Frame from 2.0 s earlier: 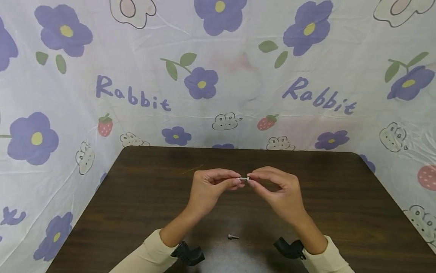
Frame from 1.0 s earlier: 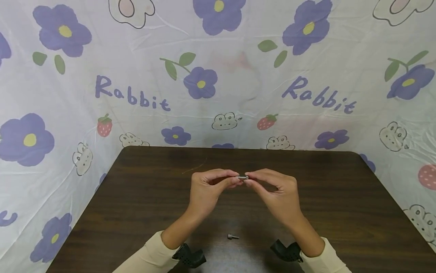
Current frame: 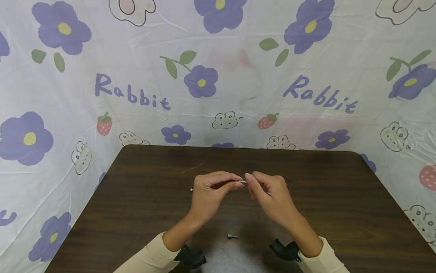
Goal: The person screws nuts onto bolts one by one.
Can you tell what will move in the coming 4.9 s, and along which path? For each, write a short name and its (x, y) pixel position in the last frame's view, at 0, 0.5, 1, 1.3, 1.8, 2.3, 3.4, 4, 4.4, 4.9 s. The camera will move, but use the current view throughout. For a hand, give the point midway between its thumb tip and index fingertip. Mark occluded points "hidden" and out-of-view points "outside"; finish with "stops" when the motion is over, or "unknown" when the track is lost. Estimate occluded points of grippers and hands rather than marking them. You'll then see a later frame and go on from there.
silver bolt: (243, 182) (244, 182) (242, 183) (241, 184) (243, 187) (240, 186) (240, 188) stops
small silver nut: (248, 181) (249, 182) (247, 183) (246, 184) (248, 186) (244, 186) (245, 189) stops
left hand: (241, 177) (241, 177) (240, 178) (240, 179) (241, 182) stops
right hand: (250, 181) (251, 177) (247, 179) (247, 182) (249, 184) (245, 184) (245, 184) (243, 187) (247, 189) (243, 186)

